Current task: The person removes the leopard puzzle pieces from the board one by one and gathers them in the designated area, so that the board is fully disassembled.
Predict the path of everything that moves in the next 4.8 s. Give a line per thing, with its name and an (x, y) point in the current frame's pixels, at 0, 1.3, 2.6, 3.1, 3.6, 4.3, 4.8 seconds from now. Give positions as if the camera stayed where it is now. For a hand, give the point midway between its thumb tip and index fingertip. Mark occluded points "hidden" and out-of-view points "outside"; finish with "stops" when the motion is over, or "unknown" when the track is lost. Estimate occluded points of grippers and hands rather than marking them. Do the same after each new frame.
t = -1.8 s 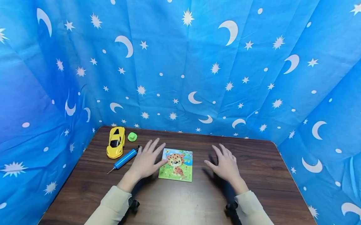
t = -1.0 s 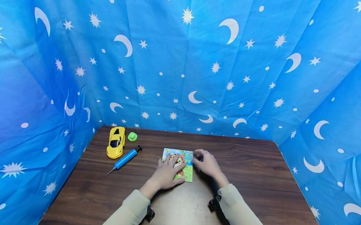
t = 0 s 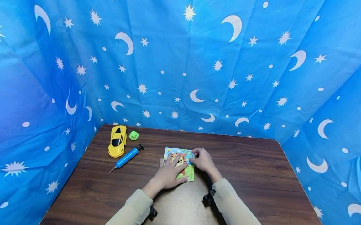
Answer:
blue-green corner puzzle piece: (190, 156) (208, 154) (232, 159) stops
right hand: (193, 156) (215, 151) (241, 158) (237, 156) (216, 155) (187, 157) (186, 157)

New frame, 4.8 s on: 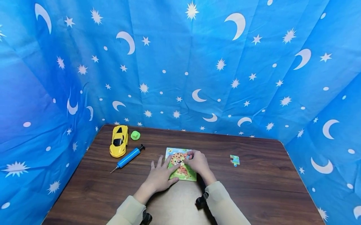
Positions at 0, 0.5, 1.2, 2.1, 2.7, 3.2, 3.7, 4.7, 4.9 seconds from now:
leopard forehead puzzle piece: (181, 154) (181, 154) (181, 154) (184, 155) (212, 155) (222, 156) stops
right hand: (188, 158) (188, 158) (188, 155) (192, 151) (219, 152) (229, 155) (231, 156) (209, 154) (201, 155)

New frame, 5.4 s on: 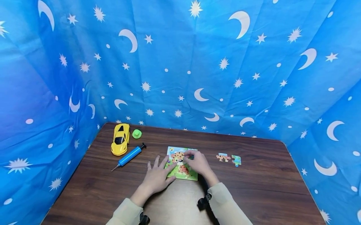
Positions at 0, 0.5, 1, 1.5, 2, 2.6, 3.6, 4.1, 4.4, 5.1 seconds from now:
leopard ear corner puzzle piece: (173, 151) (173, 151) (173, 151) (173, 152) (174, 152) (174, 153) (196, 151) (207, 154) stops
right hand: (186, 156) (180, 157) (179, 157) (179, 157) (179, 156) (178, 154) (200, 152) (212, 155) stops

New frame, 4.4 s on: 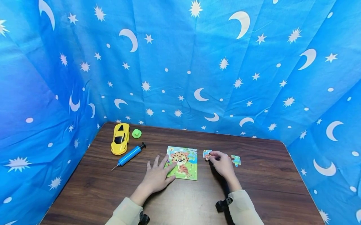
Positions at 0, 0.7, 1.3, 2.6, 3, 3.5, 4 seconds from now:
right hand: (212, 155) (213, 155) (199, 160) (195, 164) (194, 164) (194, 162) (194, 159)

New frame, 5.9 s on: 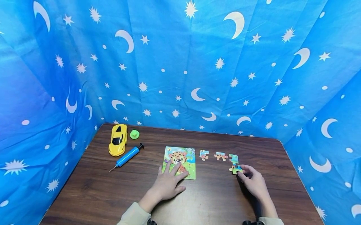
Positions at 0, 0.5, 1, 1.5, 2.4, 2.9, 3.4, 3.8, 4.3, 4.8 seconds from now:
right hand: (241, 169) (242, 169) (242, 170) (235, 164) (190, 160) (184, 161) (184, 162) (184, 162) (185, 160) (187, 158)

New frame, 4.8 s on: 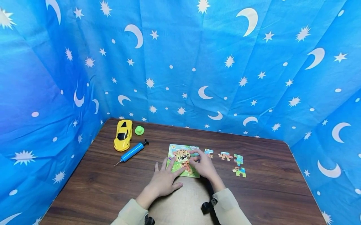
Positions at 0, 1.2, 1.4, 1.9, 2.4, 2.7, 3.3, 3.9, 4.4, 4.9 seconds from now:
leopard face puzzle piece: (185, 158) (227, 166) stops
right hand: (192, 156) (234, 166) (235, 166) (234, 166) (225, 162) (207, 162) (184, 160) (180, 160) stops

